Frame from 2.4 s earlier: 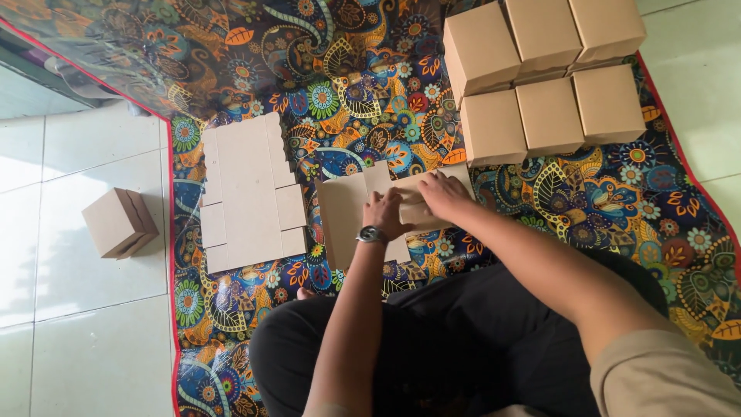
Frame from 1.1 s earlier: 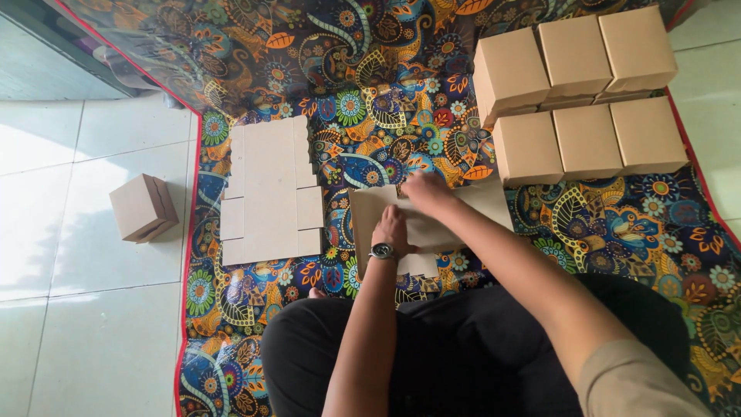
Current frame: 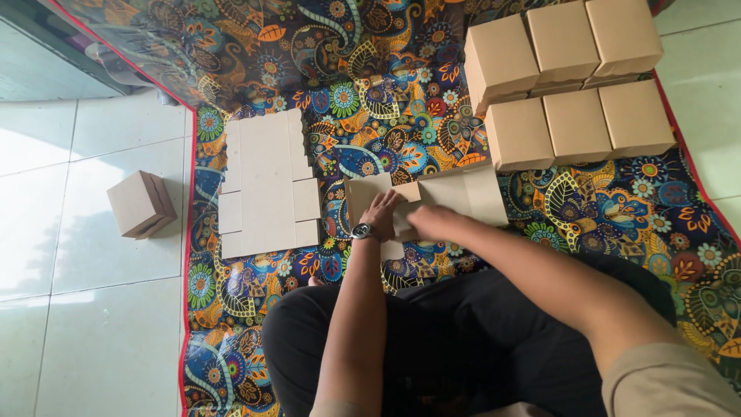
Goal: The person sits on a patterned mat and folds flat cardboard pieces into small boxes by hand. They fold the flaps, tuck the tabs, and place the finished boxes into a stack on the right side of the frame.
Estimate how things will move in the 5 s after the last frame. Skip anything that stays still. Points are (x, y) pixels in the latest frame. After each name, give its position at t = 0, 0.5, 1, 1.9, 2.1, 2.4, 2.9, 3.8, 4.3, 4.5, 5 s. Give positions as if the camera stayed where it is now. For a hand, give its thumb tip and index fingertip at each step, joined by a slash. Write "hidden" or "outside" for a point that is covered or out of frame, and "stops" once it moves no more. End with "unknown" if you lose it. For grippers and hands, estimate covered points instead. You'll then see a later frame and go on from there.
brown cardboard box blank with a small hole: (426, 205) (428, 209) (432, 205) (436, 213) (436, 217) (436, 220) (433, 223) (431, 224) (432, 223) (433, 224) (432, 217)
left hand: (397, 243)/(399, 196) (414, 242)/(399, 199) (363, 226)/(363, 220) (384, 257)/(375, 232) (382, 261)/(385, 238) (384, 264)/(384, 245) (384, 262)/(382, 239) (371, 235)/(364, 209) (343, 225)/(348, 215) (350, 234)/(354, 228) (350, 244)/(350, 241)
right hand: (422, 235)/(419, 230) (417, 226)/(425, 202) (399, 258)/(395, 247) (391, 244)/(398, 224) (391, 247)/(400, 226) (378, 211)/(376, 210) (374, 206)/(379, 209) (376, 239)/(377, 225) (380, 240)/(378, 232) (381, 240)/(380, 232) (388, 270)/(374, 265)

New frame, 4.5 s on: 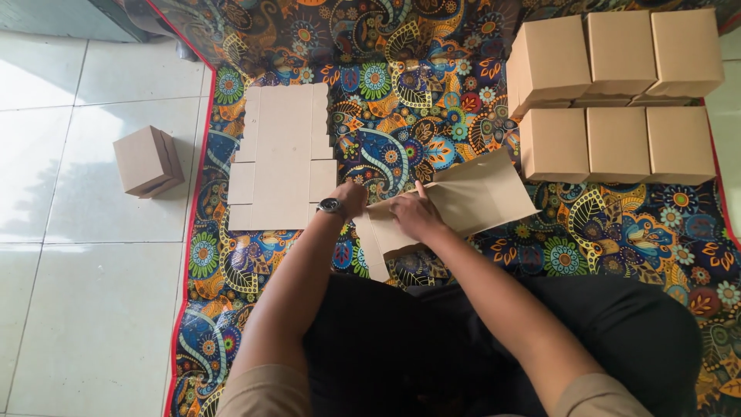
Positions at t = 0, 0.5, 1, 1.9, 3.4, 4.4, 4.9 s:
brown cardboard box blank with a small hole: (445, 208) (446, 201) (446, 216) (446, 203) (430, 163) stops
left hand: (360, 209)/(364, 203) (358, 218)/(358, 216) (361, 204)/(358, 203) (370, 213)/(343, 187) (442, 225)/(444, 233) (442, 218)/(436, 223) (444, 218)/(441, 223)
right hand: (393, 218)/(392, 210) (398, 247)/(384, 241) (376, 265)/(376, 268) (391, 227)/(391, 213) (449, 214)/(454, 213) (457, 213)/(455, 218) (459, 211)/(459, 217)

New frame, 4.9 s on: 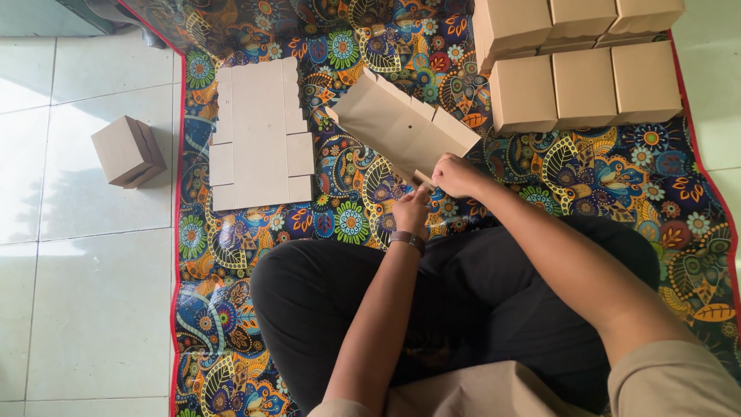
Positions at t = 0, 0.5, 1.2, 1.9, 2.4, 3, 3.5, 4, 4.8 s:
brown cardboard box blank with a small hole: (403, 129) (400, 127) (395, 128) (385, 138) (398, 135) (408, 135) stops
left hand: (422, 186)/(421, 192) (423, 182)/(422, 188) (426, 182)/(422, 188) (420, 187)/(426, 197) (428, 181)/(413, 196) (423, 194)/(418, 194) (421, 193)/(418, 191) (423, 190)/(420, 190) (394, 190)/(375, 153)
right hand: (437, 178)/(437, 184) (435, 180)/(437, 184) (430, 181)/(433, 187) (430, 178)/(426, 181) (435, 189)/(432, 193) (433, 190)/(431, 196) (428, 191)/(423, 194) (432, 193)/(425, 198) (446, 164)/(463, 163)

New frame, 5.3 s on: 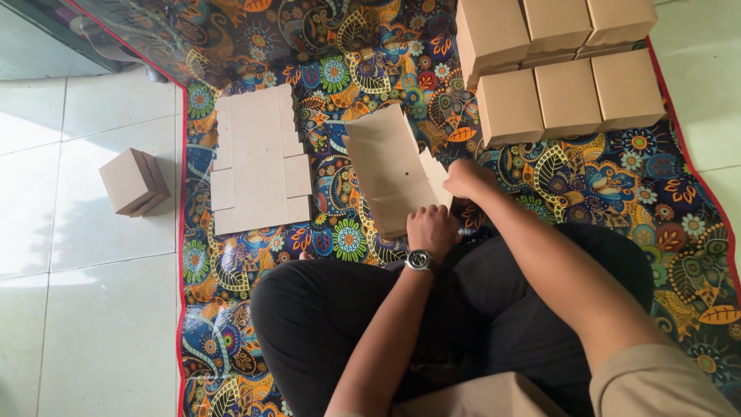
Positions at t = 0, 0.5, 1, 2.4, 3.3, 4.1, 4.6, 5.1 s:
left hand: (449, 217)/(442, 220) (432, 210)/(427, 217) (426, 199)/(420, 204) (414, 191)/(414, 193) (424, 188)/(422, 191) (421, 196)/(420, 191) (428, 203)/(423, 197) (433, 224)/(428, 196)
right hand: (445, 184)/(454, 184) (458, 184)/(462, 181) (437, 200)/(441, 204) (425, 195)/(434, 200) (427, 195)/(436, 198) (429, 199)/(433, 197) (428, 202)/(431, 199) (429, 211)/(440, 211)

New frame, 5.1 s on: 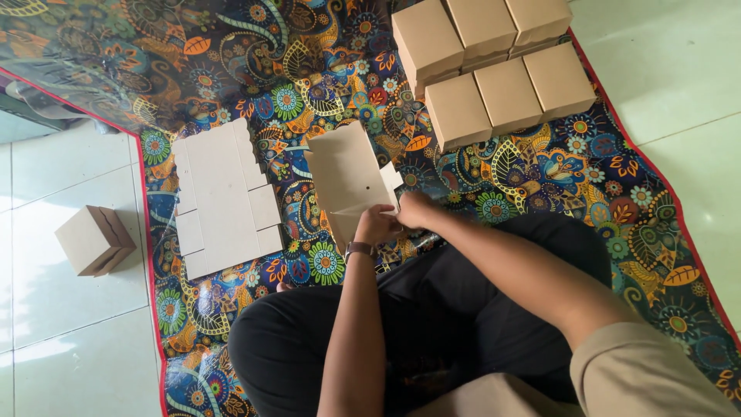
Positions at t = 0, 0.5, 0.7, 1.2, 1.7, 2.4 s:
brown cardboard box blank with a small hole: (352, 184) (353, 184) (353, 184) (357, 192) (358, 182) (404, 156)
left hand: (404, 233)/(396, 207) (404, 233)/(400, 221) (400, 229)/(399, 222) (340, 200)/(308, 193) (344, 215)/(342, 196) (353, 191)/(353, 196)
right hand: (396, 221)/(408, 219) (400, 220)/(406, 219) (398, 222)/(406, 222) (400, 222)/(417, 223) (339, 184)/(357, 182) (373, 169)/(375, 168)

